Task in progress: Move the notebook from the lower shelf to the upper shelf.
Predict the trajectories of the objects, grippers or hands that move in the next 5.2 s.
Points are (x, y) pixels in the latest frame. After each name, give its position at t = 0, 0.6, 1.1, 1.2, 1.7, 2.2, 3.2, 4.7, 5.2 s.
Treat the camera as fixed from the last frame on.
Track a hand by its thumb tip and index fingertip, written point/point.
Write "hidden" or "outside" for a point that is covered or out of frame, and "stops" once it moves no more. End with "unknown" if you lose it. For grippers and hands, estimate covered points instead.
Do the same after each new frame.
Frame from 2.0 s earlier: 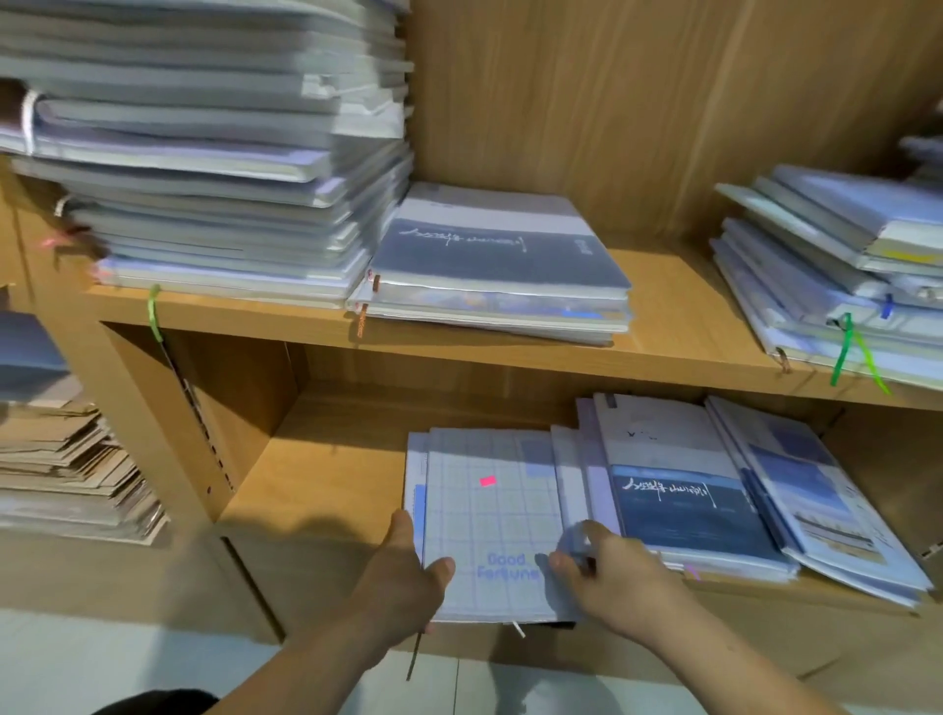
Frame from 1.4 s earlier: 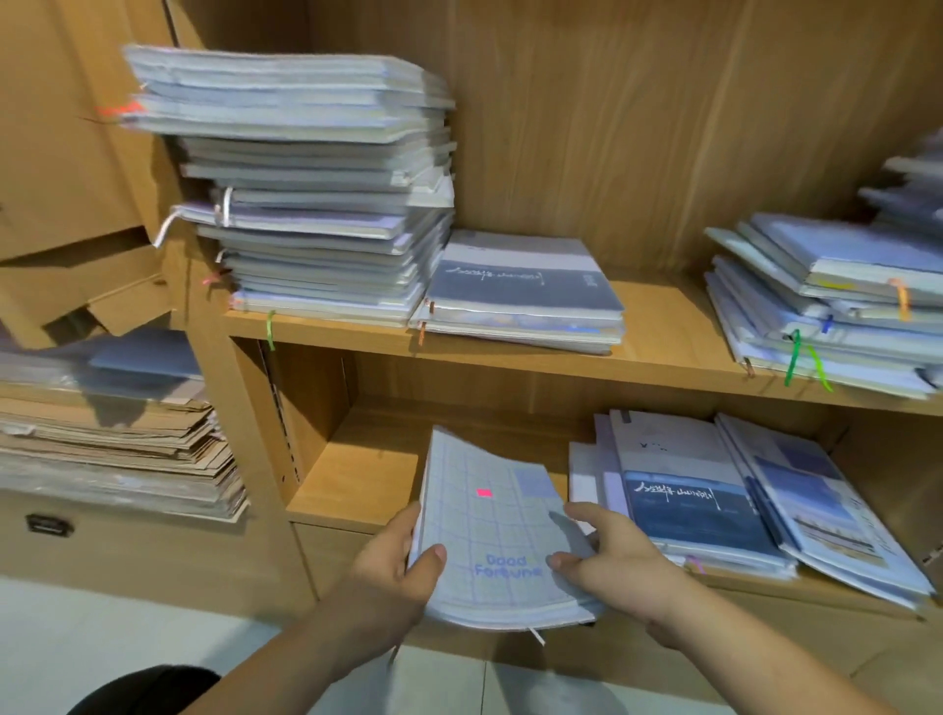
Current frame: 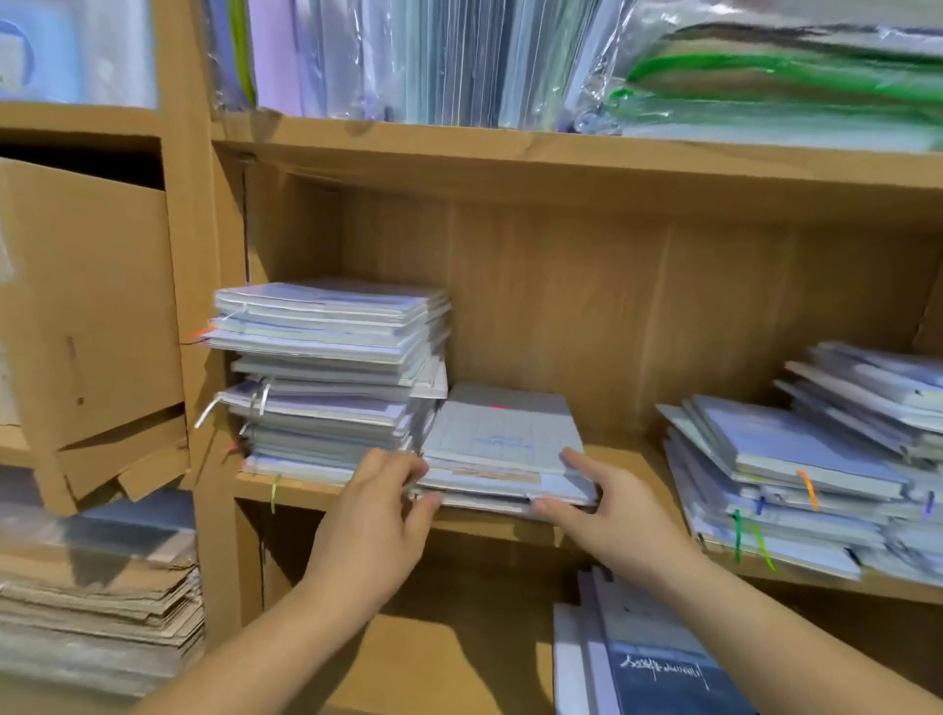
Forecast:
grid-cover Good Fortune notebook bundle: (501, 432) (503, 463) stops
notebook bundle with dark blue banded cover: (656, 656) (656, 656) (660, 651) (660, 650) (581, 664) (573, 667) (588, 678) (543, 435) (498, 435)
left hand: (441, 490)/(432, 466) outside/(544, 702) (637, 681)/(587, 686) (651, 681)/(597, 677) (545, 684)/(504, 670) (551, 673)/(536, 661) (544, 672)/(541, 649) (468, 413)/(460, 390) (456, 493)/(448, 470)
right hand: (531, 500)/(561, 440) outside/(627, 702) outside/(669, 653) outside/(667, 656) (636, 707)/(643, 676) (600, 703)/(606, 665) (629, 704)/(635, 665) (620, 427)/(620, 409) (520, 499)/(548, 436)

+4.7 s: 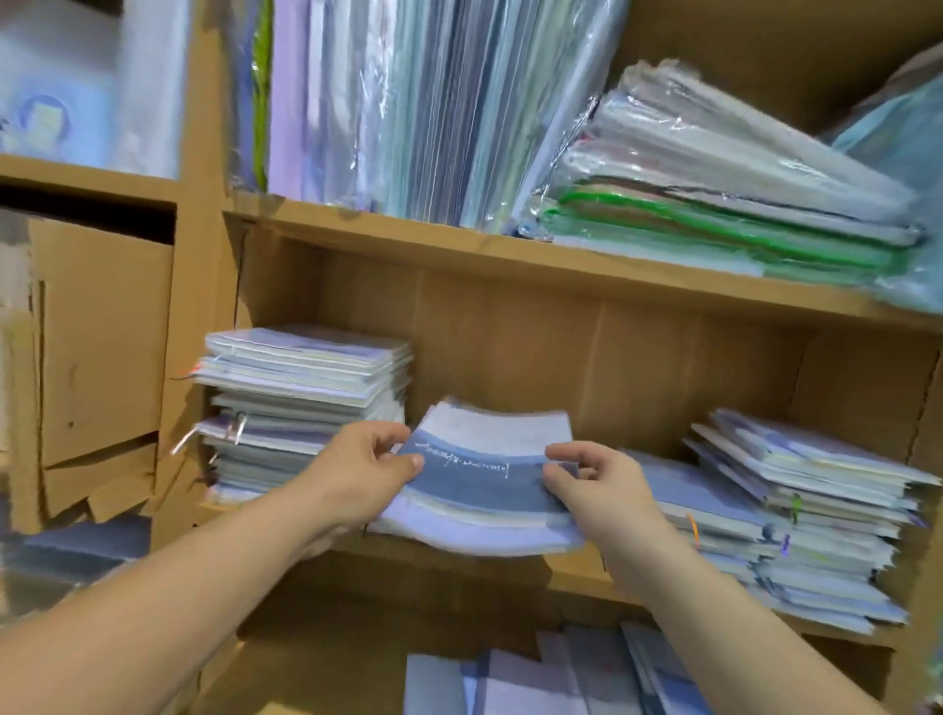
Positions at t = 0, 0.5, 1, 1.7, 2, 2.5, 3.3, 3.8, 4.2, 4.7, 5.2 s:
notebook bundle with dark blue banded cover: (483, 475) (445, 474) stops
small lavender notebook bundle with purple spine: (516, 690) (516, 690) (516, 690) (506, 712) outside (459, 705) (441, 701) stops
pink and white Free Verse notebook: (557, 656) (557, 656) (557, 656) (557, 656) (557, 656) (560, 669) (541, 651) (533, 694) (546, 685) outside (499, 704)
Scenery notebook with beach photo cover: (666, 678) (666, 678) (666, 678) (666, 678) (666, 678) (666, 678) (666, 678) (666, 678) outside (664, 674) outside
small grey notebook with pink sticker: (601, 671) (601, 671) (601, 671) (601, 671) (601, 671) (601, 671) (601, 671) (586, 693) outside stops
left hand: (420, 452)/(415, 432) (405, 522)/(399, 502) (416, 599)/(418, 596) outside outside outside/(407, 689) outside outside outside outside outside
right hand: (541, 469)/(544, 454) (458, 527)/(489, 477) (486, 533)/(516, 501) outside/(518, 714) outside outside outside outside outside outside outside

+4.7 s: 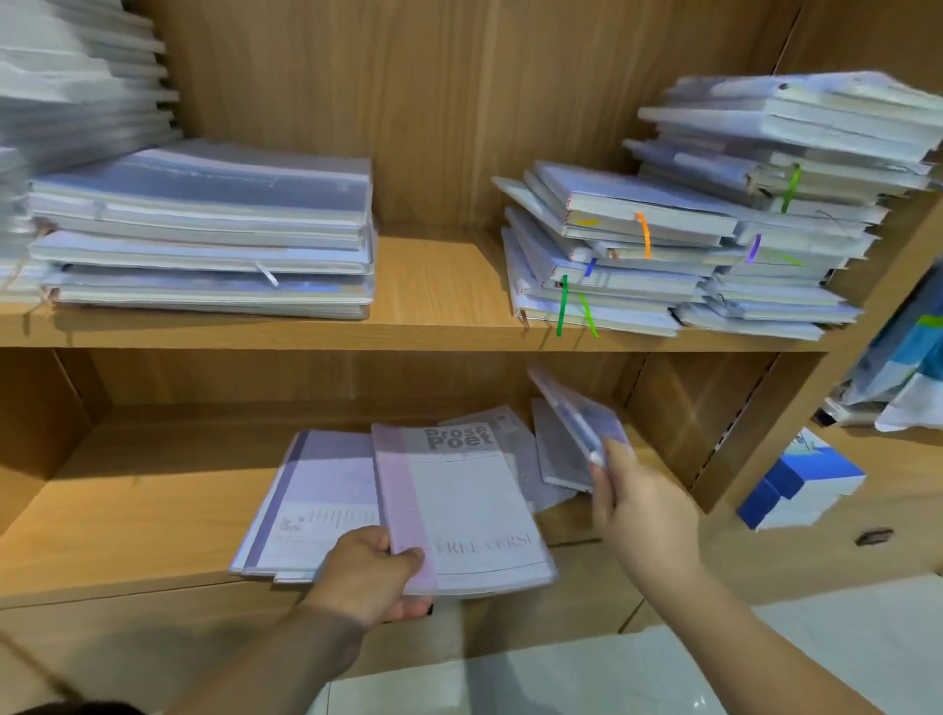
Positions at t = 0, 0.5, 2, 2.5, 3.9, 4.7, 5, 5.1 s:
small lavender notebook bundle with purple spine: (321, 498) (321, 498) (321, 498) (321, 498) (354, 505) (293, 432) (419, 441) (436, 485)
pink and white Free Verse notebook: (460, 504) (396, 485) (237, 391) (226, 261) (232, 206) stops
Scenery notebook with beach photo cover: (582, 420) (476, 492) (199, 53) (222, 126) (231, 147) stops
small grey notebook with pink sticker: (523, 457) (523, 457) (523, 457) (523, 457) (485, 465) (422, 505) (442, 549) (442, 549)
small plain pale grey notebook: (560, 450) (560, 450) (560, 450) (560, 450) (560, 450) (492, 475) (526, 493) (533, 485)
left hand: (420, 556)/(423, 551) (447, 544)/(426, 544) unknown
right hand: (599, 467)/(601, 454) (533, 504)/(541, 483) unknown

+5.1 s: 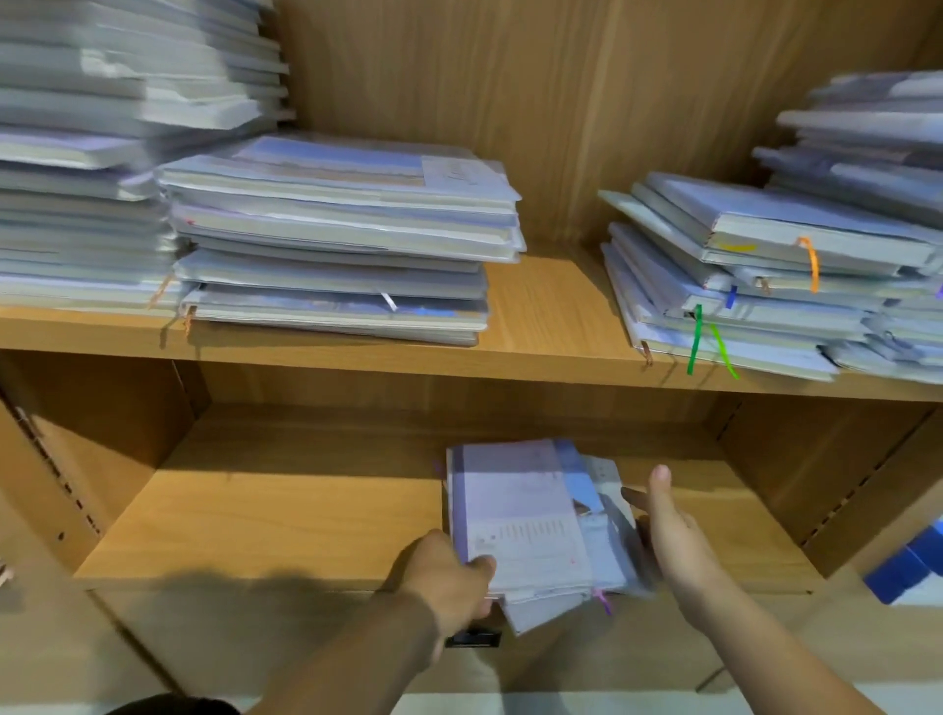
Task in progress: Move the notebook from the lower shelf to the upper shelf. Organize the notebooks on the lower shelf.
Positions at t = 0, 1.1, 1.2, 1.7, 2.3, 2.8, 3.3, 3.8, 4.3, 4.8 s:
small lavender notebook bundle with purple spine: (519, 516) (533, 512) (527, 509) (510, 555) (486, 555) (561, 643) (843, 13) (760, 116) (780, 137) (780, 137)
Scenery notebook with beach photo cover: (354, 167) (354, 167) (354, 167) (354, 167) (354, 167) (354, 167) (354, 167) (354, 167) (354, 167) (373, 161)
small grey notebook with pink sticker: (542, 607) (454, 495) (442, 499) (483, 672) (502, 681) hidden hidden hidden hidden hidden
left hand: (490, 549)/(479, 546) (517, 555)/(491, 508) (511, 550)/(485, 502) (480, 590)/(428, 518) (484, 598)/(444, 505) outside/(424, 557) outside (789, 68)/(674, 116) (267, 114)/(279, 80) (252, 181)/(223, 89)
right hand: (648, 463)/(608, 496) (582, 548)/(600, 527) (576, 550)/(596, 534) (558, 562)/(568, 572) (531, 544)/(563, 498) outside/(673, 599) outside (866, 120)/(826, 104) (508, 57)/(532, 117) (450, 149)/(505, 149)

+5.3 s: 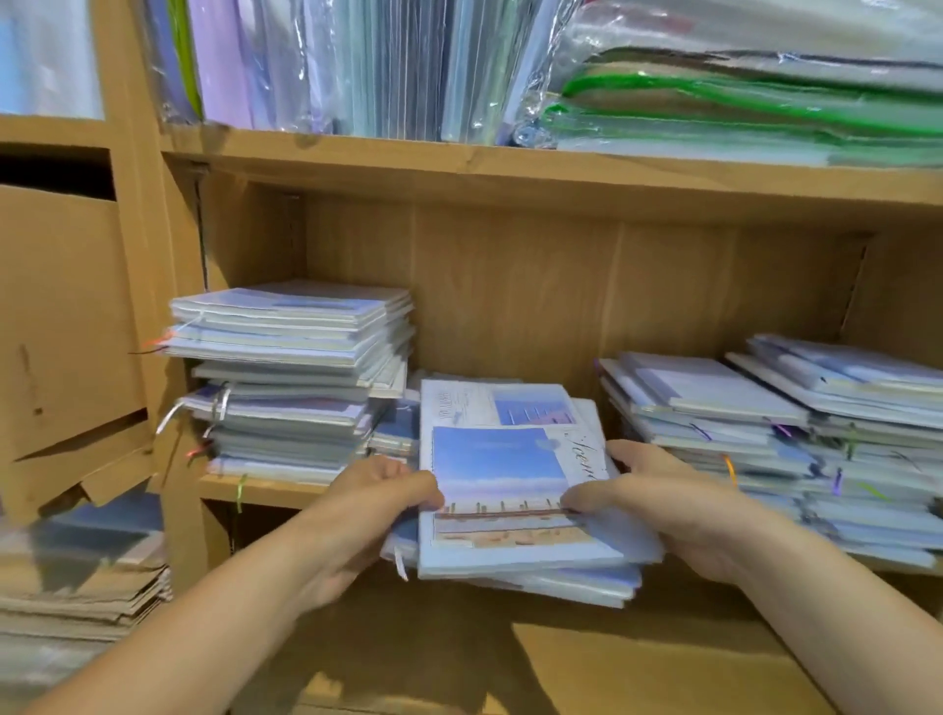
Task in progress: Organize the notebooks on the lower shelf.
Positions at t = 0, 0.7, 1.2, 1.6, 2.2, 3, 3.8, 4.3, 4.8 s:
Scenery notebook with beach photo cover: (508, 475) outside (359, 642) (342, 642) (354, 638) (318, 618) (322, 618) (332, 619) (329, 614)
left hand: (445, 501)/(429, 497) outside (303, 648)/(312, 635) outside/(318, 665) outside/(306, 655) (259, 684)/(267, 649) (252, 690)/(256, 668) (261, 681)/(262, 671) (257, 678)/(256, 664)
right hand: (563, 502)/(576, 471) outside/(504, 706) (394, 662)/(399, 613) outside/(376, 662) outside/(398, 651) (324, 703)/(352, 633) (333, 706)/(361, 660) (338, 714)/(363, 670) (334, 711)/(359, 676)

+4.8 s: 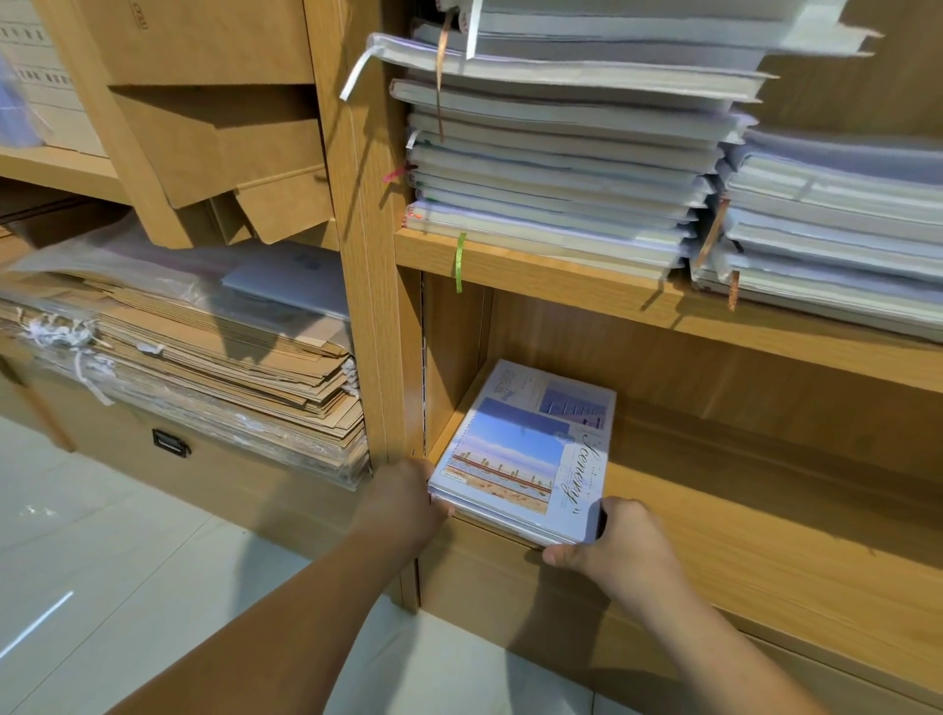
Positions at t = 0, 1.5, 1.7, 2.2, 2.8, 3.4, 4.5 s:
grid-cover Good Fortune notebook bundle: (843, 226) (843, 226) (843, 226) (843, 226) (843, 226) outside outside
notebook bundle with dark blue banded cover: (847, 156) (847, 156) (847, 156) (847, 156) (852, 182) outside outside
Scenery notebook with beach photo cover: (528, 450) (527, 447) (560, 467) stops
left hand: (446, 496)/(442, 481) (445, 501)/(441, 482) (451, 544)/(438, 535) (914, 190)/(848, 88) (846, 275)/(770, 113) (914, 128)/(857, 233) outside
right hand: (540, 558)/(569, 529) (559, 550)/(592, 547) (592, 571)/(629, 557) outside outside outside outside

